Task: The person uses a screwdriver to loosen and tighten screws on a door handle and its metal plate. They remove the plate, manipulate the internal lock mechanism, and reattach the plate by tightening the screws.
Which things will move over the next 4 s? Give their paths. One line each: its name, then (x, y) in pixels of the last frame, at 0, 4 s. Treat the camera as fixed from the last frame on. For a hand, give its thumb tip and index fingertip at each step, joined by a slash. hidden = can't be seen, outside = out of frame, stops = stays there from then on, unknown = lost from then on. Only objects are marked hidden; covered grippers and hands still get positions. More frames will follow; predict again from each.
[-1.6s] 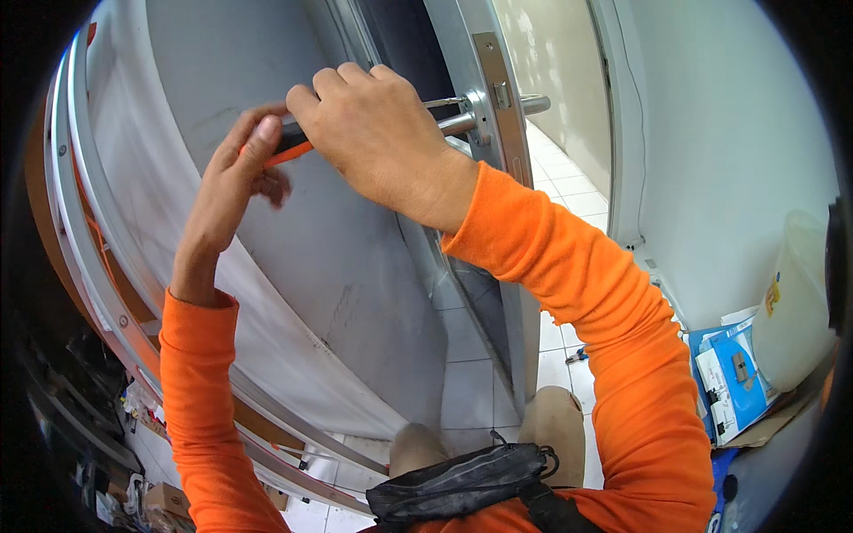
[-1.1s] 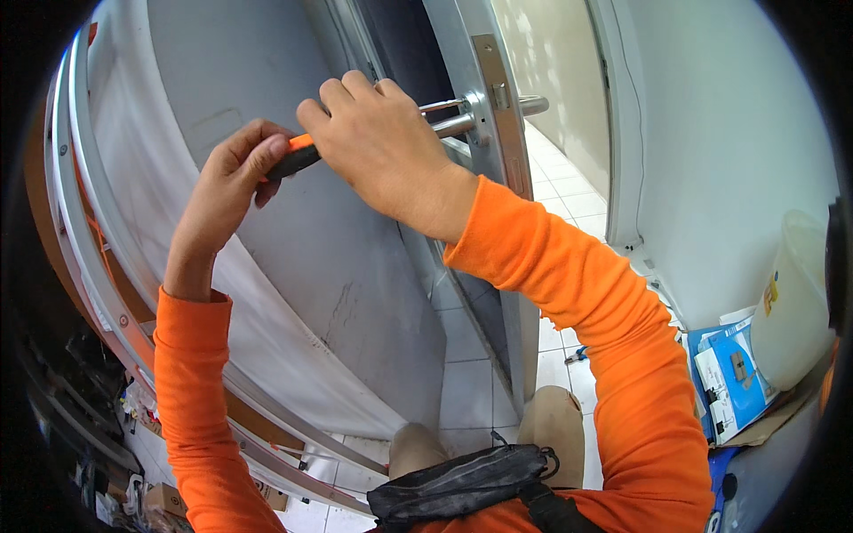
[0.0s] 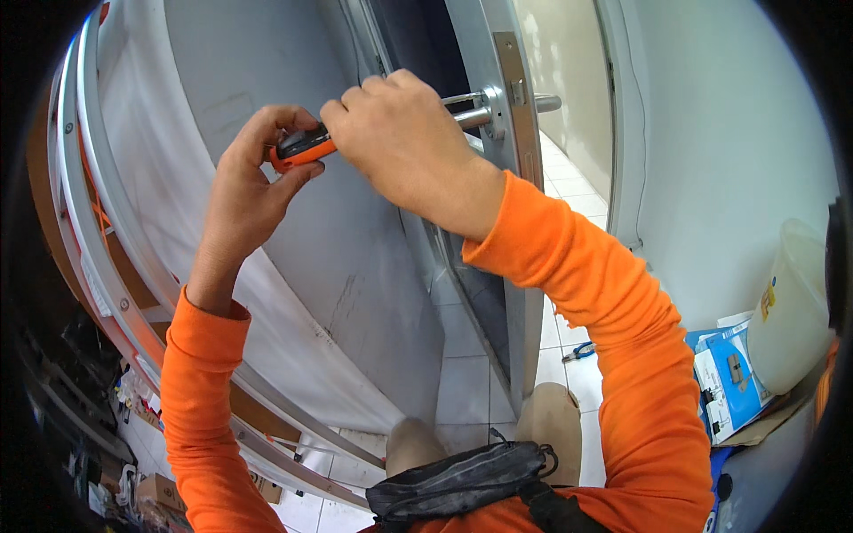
gray metal-framed door with lever handles: (504, 149) (353, 265)
left hand: (325, 159)/(310, 126) (281, 210)/(244, 190)
right hand: (365, 137)/(347, 122) (661, 393)/(657, 392)

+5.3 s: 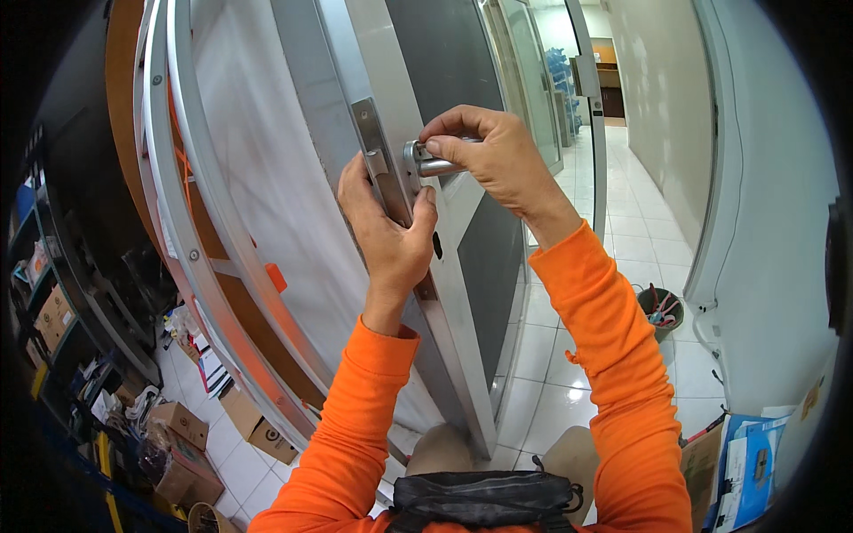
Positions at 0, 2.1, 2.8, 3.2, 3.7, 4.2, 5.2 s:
gray metal-framed door with lever handles: (460, 233) (451, 255) (447, 260) (449, 262) (451, 265) (452, 270) hidden
right hand: (431, 144)/(425, 138) (442, 136)/(443, 137) (439, 131)/(442, 134) (436, 128)/(446, 137) (446, 113)/(447, 135) (444, 119)/(447, 128) outside

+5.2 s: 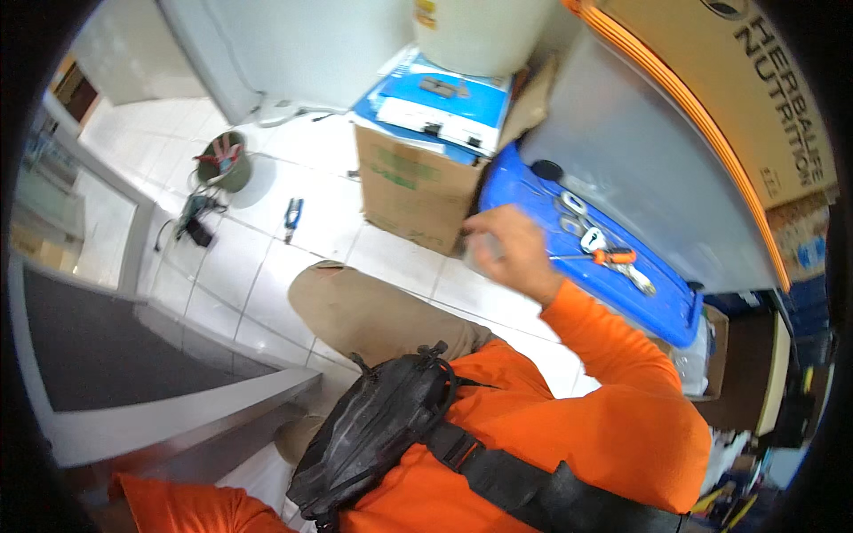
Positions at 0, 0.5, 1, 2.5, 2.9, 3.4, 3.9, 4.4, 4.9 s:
orange and black screwdriver: (602, 257) (603, 261) (503, 160) hidden hidden hidden hidden hidden hidden
right hand: (477, 244)/(472, 229) (621, 274)/(615, 252) (545, 197)/(528, 168) unknown

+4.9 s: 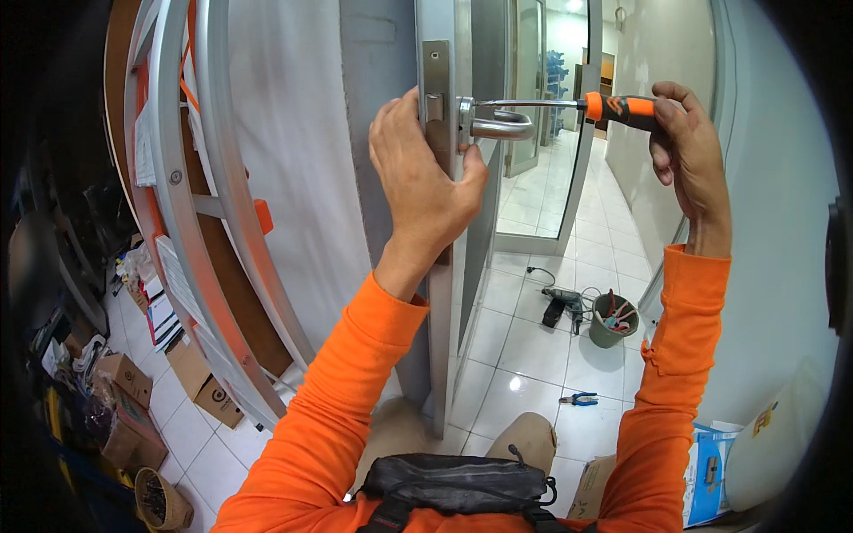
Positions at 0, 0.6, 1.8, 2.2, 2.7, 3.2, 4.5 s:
orange and black screwdriver: (592, 107) (600, 115) (601, 114) (605, 122) (606, 122) (606, 127) (608, 137)
gray metal-framed door with lever handles: (467, 227) (472, 233) (480, 237) (494, 236) (502, 224) stops
left hand: (467, 151)/(422, 92) (478, 153)/(432, 92) (485, 156)/(440, 94) (488, 156)/(444, 91) (494, 156)/(451, 91) (490, 153)/(449, 91) (492, 164)/(457, 93)
right hand: (662, 93)/(645, 94) (665, 92)/(654, 94) (662, 102)/(648, 102) (665, 113)/(654, 110) (665, 113)/(652, 111) (668, 117)/(652, 122) (631, 136)/(618, 143)

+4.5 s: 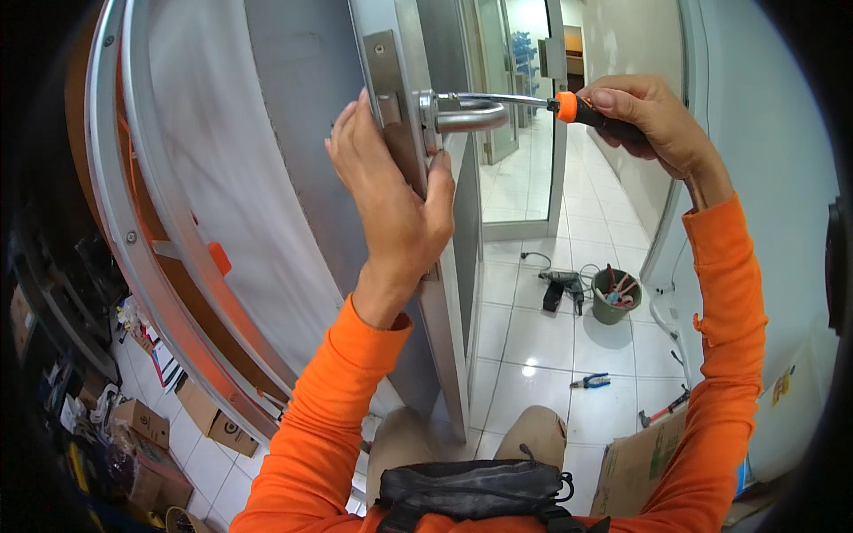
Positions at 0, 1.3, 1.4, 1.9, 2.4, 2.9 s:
orange and black screwdriver: (565, 107) (389, 156) (399, 151) (443, 127) (452, 135) (442, 122)
gray metal-framed door with lever handles: (454, 233) (514, 207) (511, 211) (528, 200) stops
left hand: (436, 161)/(378, 95) (388, 183)/(370, 168) (391, 173)/(371, 155) (420, 150)/(402, 125) (431, 162)/(413, 137) (413, 102)/(403, 141)
right hand: (590, 100)/(579, 111) (520, 185)/(588, 137) (533, 184)/(591, 139) (563, 185)/(609, 146) stops

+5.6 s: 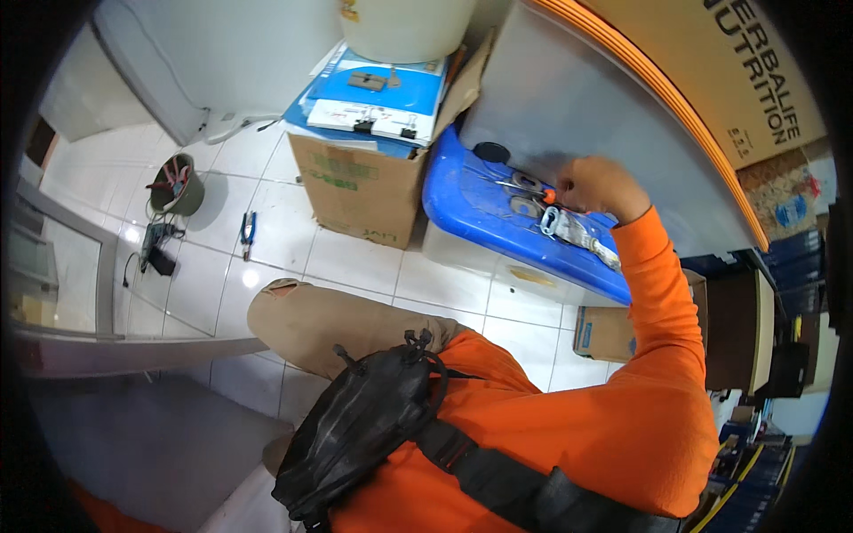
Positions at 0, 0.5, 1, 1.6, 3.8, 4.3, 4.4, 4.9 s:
oval metal keyhole plate: (550, 221) (546, 226) (422, 274) hidden hidden hidden hidden hidden
right hand: (565, 196)/(562, 192) (546, 222)/(545, 216) (542, 190)/(540, 177) unknown

